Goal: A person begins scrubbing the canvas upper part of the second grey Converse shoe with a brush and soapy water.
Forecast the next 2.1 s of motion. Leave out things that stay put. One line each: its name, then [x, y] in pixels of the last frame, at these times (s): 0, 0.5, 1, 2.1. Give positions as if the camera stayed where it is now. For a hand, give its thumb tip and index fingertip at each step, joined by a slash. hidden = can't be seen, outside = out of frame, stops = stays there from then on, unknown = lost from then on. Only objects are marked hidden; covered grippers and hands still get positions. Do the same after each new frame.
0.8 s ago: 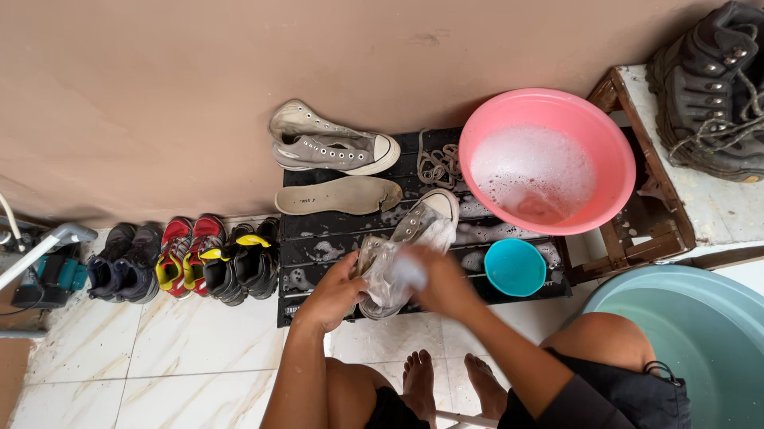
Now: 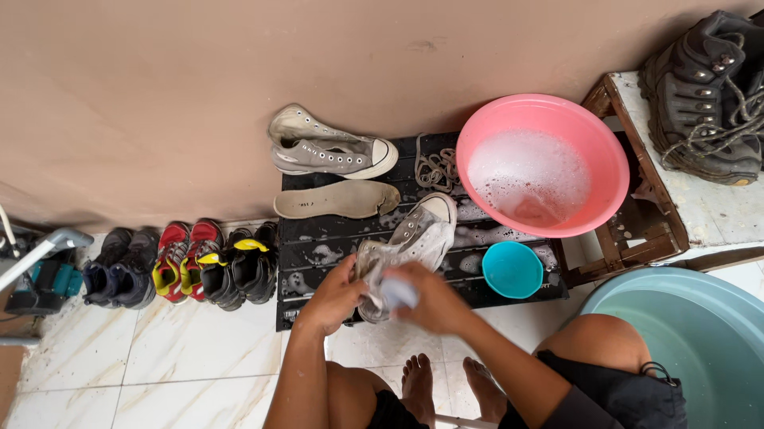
pale blue scrub brush: [400, 292] [417, 271] [426, 267] [412, 294]
left hand: [374, 285]/[363, 250] [371, 276]/[359, 248] [377, 285]/[361, 255] [376, 252]/[375, 253]
right hand: [395, 316]/[383, 277] [415, 286]/[415, 254] [416, 280]/[421, 241] [398, 305]/[397, 279]

